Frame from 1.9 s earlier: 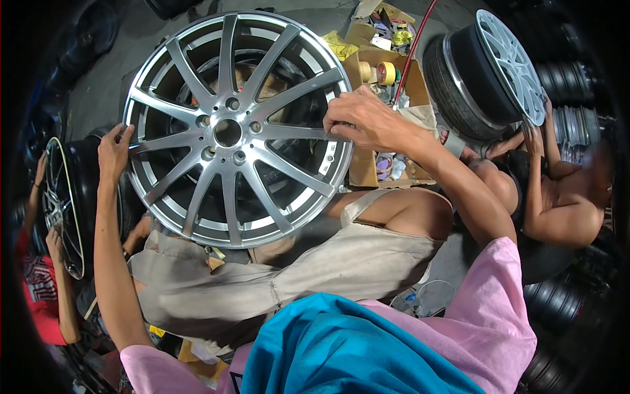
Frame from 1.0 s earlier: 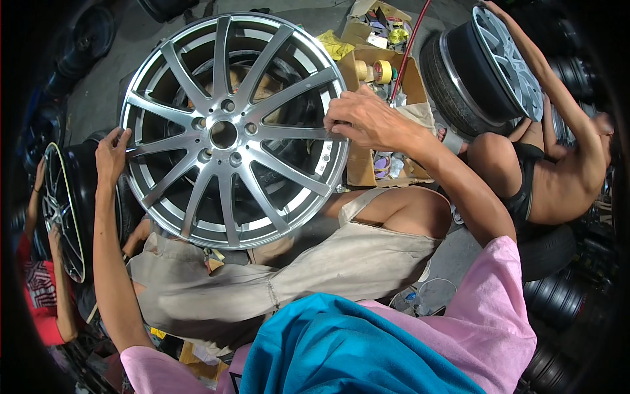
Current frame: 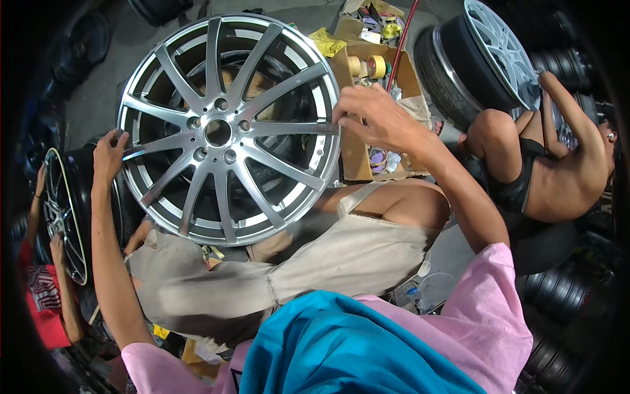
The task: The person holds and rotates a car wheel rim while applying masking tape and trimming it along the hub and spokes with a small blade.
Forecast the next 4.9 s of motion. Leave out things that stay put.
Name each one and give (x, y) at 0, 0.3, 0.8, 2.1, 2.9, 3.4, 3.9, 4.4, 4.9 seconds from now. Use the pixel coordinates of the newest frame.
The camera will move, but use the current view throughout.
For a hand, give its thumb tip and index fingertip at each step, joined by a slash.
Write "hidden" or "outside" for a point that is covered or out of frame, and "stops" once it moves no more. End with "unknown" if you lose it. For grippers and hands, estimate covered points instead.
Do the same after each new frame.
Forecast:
small blade with yellow taped handle: (337, 125) (356, 132) (344, 147) (334, 137) stops
left hand: (124, 131)/(115, 128) (199, 105)/(194, 97) (337, 179)/(328, 175) (329, 172)/(321, 179) (330, 170)/(320, 176) (329, 169)/(319, 176) (330, 170)/(320, 177) stops
right hand: (346, 126)/(345, 125) (356, 126)/(357, 122) (345, 147)/(346, 143) (337, 145)/(338, 136) stops

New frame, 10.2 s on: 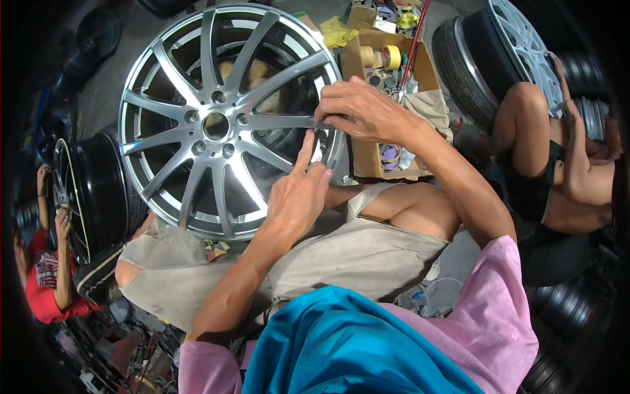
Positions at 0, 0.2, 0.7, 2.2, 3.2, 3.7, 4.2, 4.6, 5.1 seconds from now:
small blade with yellow taped handle: (317, 125) (316, 125) (319, 125) (288, 206) (265, 162) (266, 162) (258, 164) (292, 145) (265, 137)
left hand: (326, 174)/(319, 178) (326, 175)/(319, 178) (325, 175)/(317, 179) (272, 205)/(272, 207) (264, 184)/(262, 190) (267, 184)/(265, 191) (264, 187)/(261, 191) (265, 183)/(260, 193) (281, 195)/(274, 206)
right hand: (330, 124)/(326, 120) (327, 123)/(326, 119) (329, 121)/(326, 118) (295, 217)/(295, 206) (271, 179)/(266, 153) (269, 177)/(265, 152) (265, 176)/(259, 154) (291, 146)/(289, 138) (263, 141)/(263, 136)

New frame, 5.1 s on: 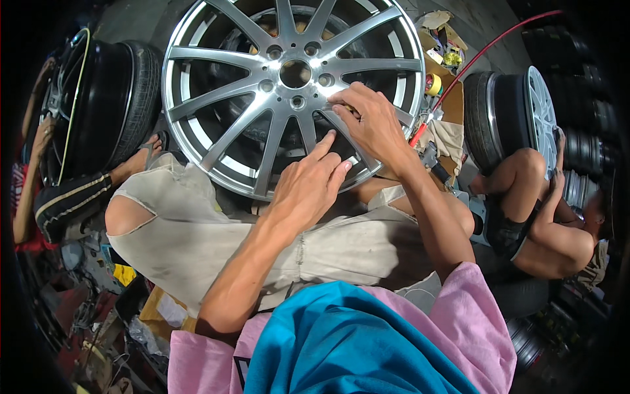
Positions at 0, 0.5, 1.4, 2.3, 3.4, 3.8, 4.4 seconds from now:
small blade with yellow taped handle: (340, 106) (338, 111) (350, 137) (372, 166) (405, 148) (420, 96) (419, 165)
left hand: (346, 165)/(328, 175) (342, 166)/(326, 174) (341, 161)/(327, 166) (337, 161)/(321, 163) (246, 47)/(222, 55) (234, 63)/(211, 86) (255, 82)/(230, 82)
right hand: (338, 109)/(337, 105) (340, 112)/(338, 108) (361, 136)/(357, 132) (381, 168)/(377, 165) (381, 143)/(382, 148) (399, 98)/(405, 101) (422, 157)/(409, 155)

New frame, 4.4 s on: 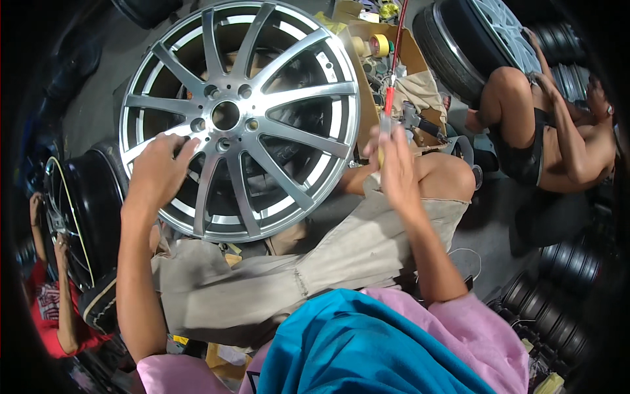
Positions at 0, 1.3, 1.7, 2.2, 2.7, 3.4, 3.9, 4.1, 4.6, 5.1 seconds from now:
small blade with yellow taped handle: (384, 138) (342, 166) (346, 170) (344, 169) (344, 169) (342, 168) (327, 160) (329, 162) (318, 154) (332, 162)
left hand: (196, 143)/(181, 152) (346, 211)/(330, 206) (348, 214)/(335, 207) (345, 212)/(334, 203) (345, 213)/(334, 204) (342, 213)/(327, 207) (332, 210)/(318, 203) (330, 210)/(316, 205) (321, 205)/(307, 197) (330, 214)/(319, 202)
right hand: (381, 130)/(371, 132) (338, 182)/(348, 155) (338, 187)/(352, 158) (337, 186)/(351, 155) (336, 186)/(350, 156) (335, 184)/(348, 155) (323, 179)/(334, 149) (323, 179)/(334, 150) (316, 173)/(324, 143) (328, 179)/(337, 152)

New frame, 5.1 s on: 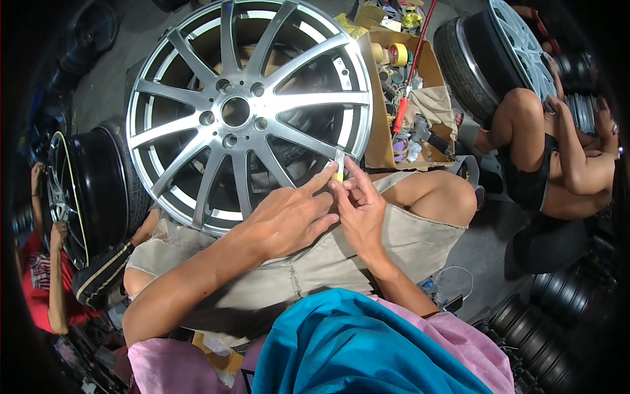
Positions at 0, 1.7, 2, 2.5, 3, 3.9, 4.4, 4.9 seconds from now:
small blade with yellow taped handle: (339, 168) (306, 146) (311, 151) (294, 135) (291, 137) (390, 143) (310, 182) (356, 136)
left hand: (331, 222)/(321, 208) (300, 204)/(282, 199) (304, 211)/(282, 202) (290, 193)/(271, 187) (288, 196)/(270, 189) (341, 206)/(325, 197) (292, 166)/(286, 171) (286, 187)/(275, 185)
right hand: (332, 185)/(345, 159) (302, 163)/(309, 136) (305, 168)/(314, 140) (289, 151)/(298, 126) (288, 153)/(293, 127) (390, 146)/(392, 140) (314, 192)/(315, 184) (350, 140)/(353, 129)

